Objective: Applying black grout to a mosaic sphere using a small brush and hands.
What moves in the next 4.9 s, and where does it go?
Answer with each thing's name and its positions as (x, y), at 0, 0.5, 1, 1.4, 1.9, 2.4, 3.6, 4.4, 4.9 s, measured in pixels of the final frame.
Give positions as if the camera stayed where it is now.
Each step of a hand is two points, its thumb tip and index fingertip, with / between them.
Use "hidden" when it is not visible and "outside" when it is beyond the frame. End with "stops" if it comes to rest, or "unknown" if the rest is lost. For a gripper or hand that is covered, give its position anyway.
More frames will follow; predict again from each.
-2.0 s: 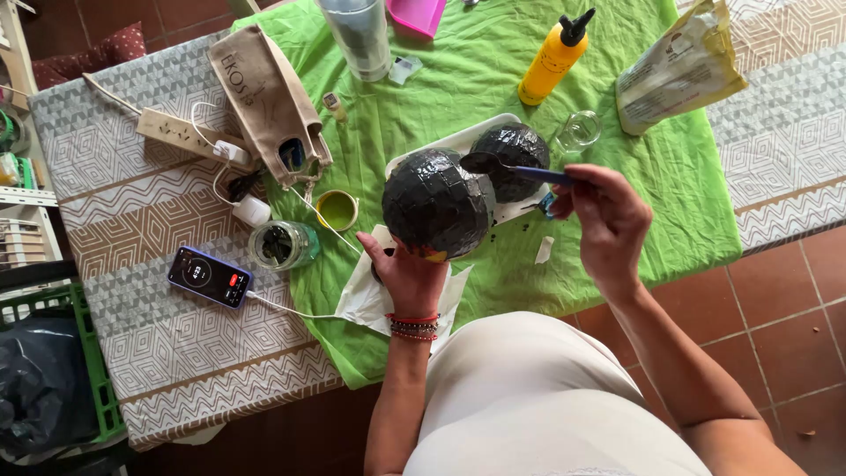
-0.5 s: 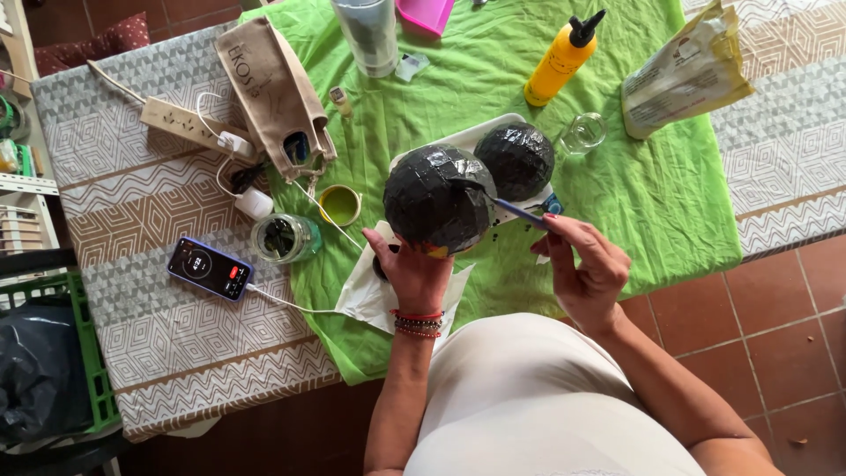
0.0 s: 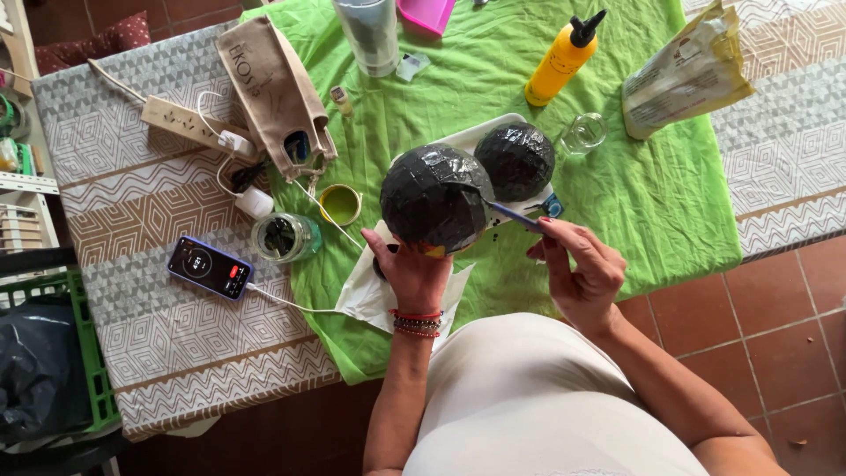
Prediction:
mosaic sphere with red and yellow tiles, partly coated black: (436, 200) (436, 199) (434, 197) (436, 190) (386, 167) (368, 178) (361, 192) (442, 168) (439, 170)
small blue-handled brush: (513, 214) (509, 204) (535, 173) (508, 192) (507, 211) (403, 260) (423, 246) hidden hidden
left hand: (366, 232)/(396, 215) (366, 230)/(396, 214) (361, 232)/(393, 214) (359, 226)/(406, 203) (304, 192)/(371, 154) (308, 203)/(359, 167) (299, 232)/(353, 204) (383, 193)/(428, 177) (389, 206)/(426, 187)
right hand: (544, 234)/(536, 222) (545, 223)/(539, 209) (571, 202)/(571, 181) (539, 220)/(536, 203) (548, 230)/(548, 215) (424, 264)/(407, 259) (441, 242)/(432, 237) (502, 250)/(494, 239) (490, 238)/(484, 231)

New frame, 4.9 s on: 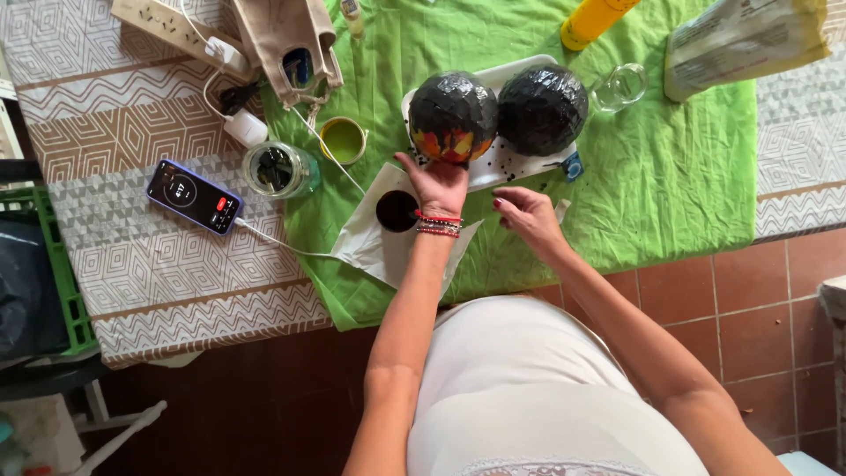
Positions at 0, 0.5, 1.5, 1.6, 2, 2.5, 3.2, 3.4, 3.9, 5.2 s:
mosaic sphere with red and yellow tiles, partly coated black: (452, 118) (452, 123) (458, 133) (459, 134) (461, 137) (475, 148) stops
yellow and white grout powder pouch: (743, 45) (743, 45) (743, 45) (743, 45) (743, 45) (743, 45) (748, 25) (755, 83) (564, 213) (510, 204)
left hand: (392, 152)/(434, 134) (396, 158)/(434, 142) (407, 176)/(445, 162) (409, 181)/(449, 167) (415, 188)/(459, 176) (434, 197)/(483, 187) (727, 75)/(702, 21) (729, 83)/(694, 38) (559, 240)/(518, 190) (476, 204)/(512, 209)
right hand: (497, 201)/(492, 191) (488, 169)/(489, 161) (510, 174)/(511, 166) (509, 177)/(513, 171) (511, 196)/(516, 184) (812, 83)/(843, 62) (800, 36)/(796, 18) (808, 79)/(811, 84) (589, 197)/(590, 198) (449, 164)/(441, 161)

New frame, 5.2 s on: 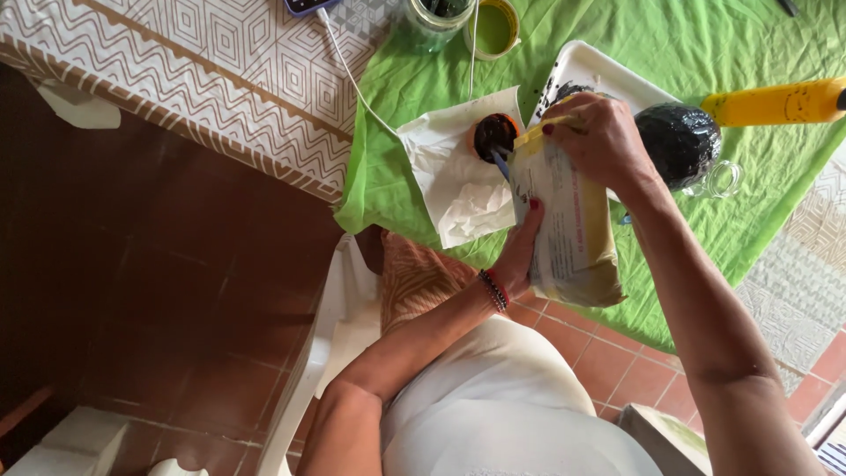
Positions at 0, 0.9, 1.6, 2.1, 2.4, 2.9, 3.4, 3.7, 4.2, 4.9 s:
small blue-handled brush: (500, 161) (500, 161) (500, 161) (500, 161) (500, 161) (500, 161) (500, 161) (500, 161) (559, 187) (645, 240)
yellow and white grout powder pouch: (566, 216) (568, 210) (590, 219) (835, 347) outside outside outside outside stops
orange cup of black grout: (496, 136) (496, 136) (496, 136) (496, 136) (496, 136) (496, 136) (496, 136) (510, 153) (540, 171) (623, 218)
left hand: (546, 191)/(552, 220) (545, 190)/(550, 219) (567, 210)/(561, 223) (654, 293)/(648, 234) (799, 273)/(801, 202) (483, 177)/(509, 130) (475, 174)/(497, 102) (484, 173)/(514, 106) (514, 191)/(532, 124) (567, 242)/(576, 150)
right hand: (551, 131)/(543, 121) (552, 123)/(546, 119) (611, 146)/(612, 149) outside/(832, 344) outside outside (837, 285)/(831, 269) (539, 234)/(537, 205) (541, 187)/(547, 174) (626, 263)/(628, 244)

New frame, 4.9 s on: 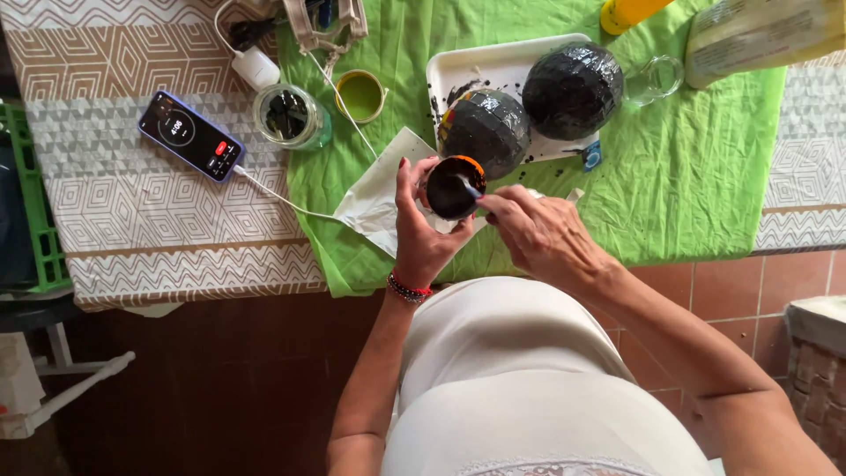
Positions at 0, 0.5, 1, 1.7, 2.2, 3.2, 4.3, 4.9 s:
small blue-handled brush: (476, 193) (478, 189) (468, 195) (482, 197) (479, 195) (495, 203) (470, 224) (461, 218)
orange cup of black grout: (455, 186) (458, 189) (459, 190) (460, 191) (466, 196) (467, 198) (466, 189) (472, 190)
left hand: (469, 216)/(402, 159) (474, 218)/(402, 159) (475, 219)/(402, 160) (476, 220)/(396, 160) (479, 224)/(404, 162) stops
right hand: (497, 211)/(483, 198) (497, 203)/(481, 187) (484, 204)/(467, 192) (497, 216)/(486, 198) (492, 206)/(481, 194) (519, 223)/(506, 211) (484, 239)/(469, 224) (476, 236)/(462, 227)

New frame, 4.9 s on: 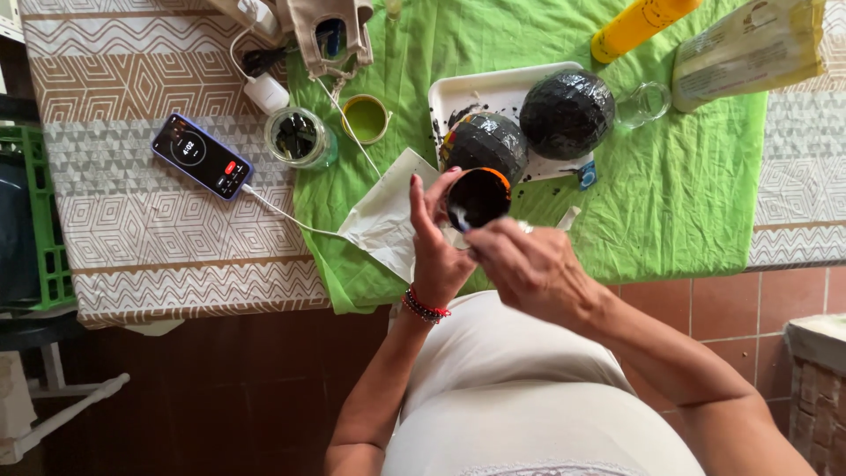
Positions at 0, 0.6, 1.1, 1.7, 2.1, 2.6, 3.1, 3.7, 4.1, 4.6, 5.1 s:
small blue-handled brush: (468, 226) (474, 222) (479, 214) (506, 193) (481, 201) (491, 213) (529, 218) (535, 226) (527, 223) (540, 202) (528, 195)
orange cup of black grout: (478, 200) (481, 202) (488, 204) (481, 195) (483, 193) (487, 196) (488, 188) (483, 179) (487, 180) (483, 174) (484, 183)
left hand: (490, 229)/(411, 177) (495, 230)/(420, 176) (502, 233)/(428, 178) (494, 221)/(418, 166) (494, 224)/(420, 167) (495, 228)/(427, 168) (495, 215)/(418, 164) (502, 212)/(395, 154) (506, 212)/(397, 152) (501, 206)/(396, 149) (495, 212)/(407, 152)
right hand: (482, 244)/(469, 235) (488, 230)/(472, 222) (493, 221)/(479, 215) (510, 197)/(501, 187) (496, 207)/(478, 200) (517, 235)/(497, 228) (544, 231)/(532, 220) (558, 263)/(556, 243) (546, 259)/(541, 240) (569, 228)/(552, 210) (544, 213)/(532, 198)

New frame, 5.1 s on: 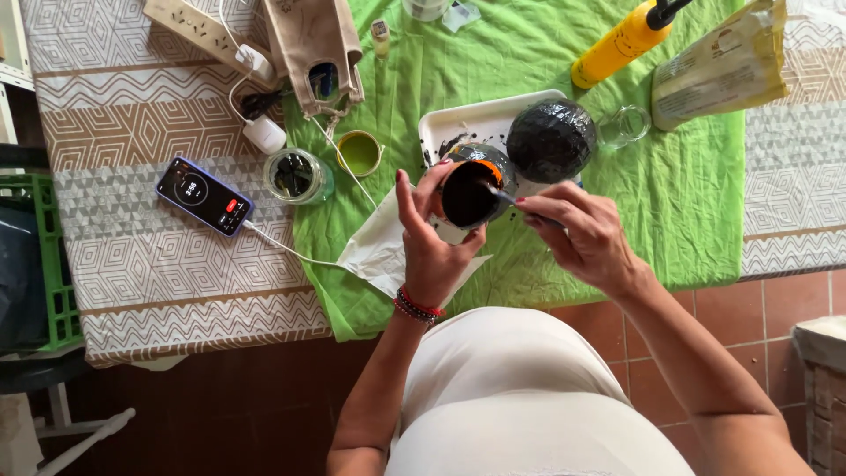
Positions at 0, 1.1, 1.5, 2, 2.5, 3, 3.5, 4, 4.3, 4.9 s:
small blue-handled brush: (513, 201) (516, 201) (484, 193) (517, 208) (555, 174) (542, 181) (556, 171) (536, 156) (530, 161) (528, 159)
orange cup of black grout: (471, 193) (479, 202) (479, 192) (469, 190) (434, 183) (442, 185) stops
left hand: (484, 220)/(395, 168) (489, 229)/(413, 177) (491, 220)/(418, 171) (483, 215)/(403, 175) (463, 199)/(371, 178) (467, 203)/(378, 176) (466, 204)/(381, 175) stops
right hand: (530, 217)/(517, 204) (524, 206)/(515, 199) (499, 218)/(487, 210) (558, 202)/(540, 209) (587, 179)/(578, 185) (561, 191)/(556, 192) (590, 170)/(580, 173) (559, 163)/(550, 162) (552, 168)/(543, 167) (545, 169)/(538, 163)

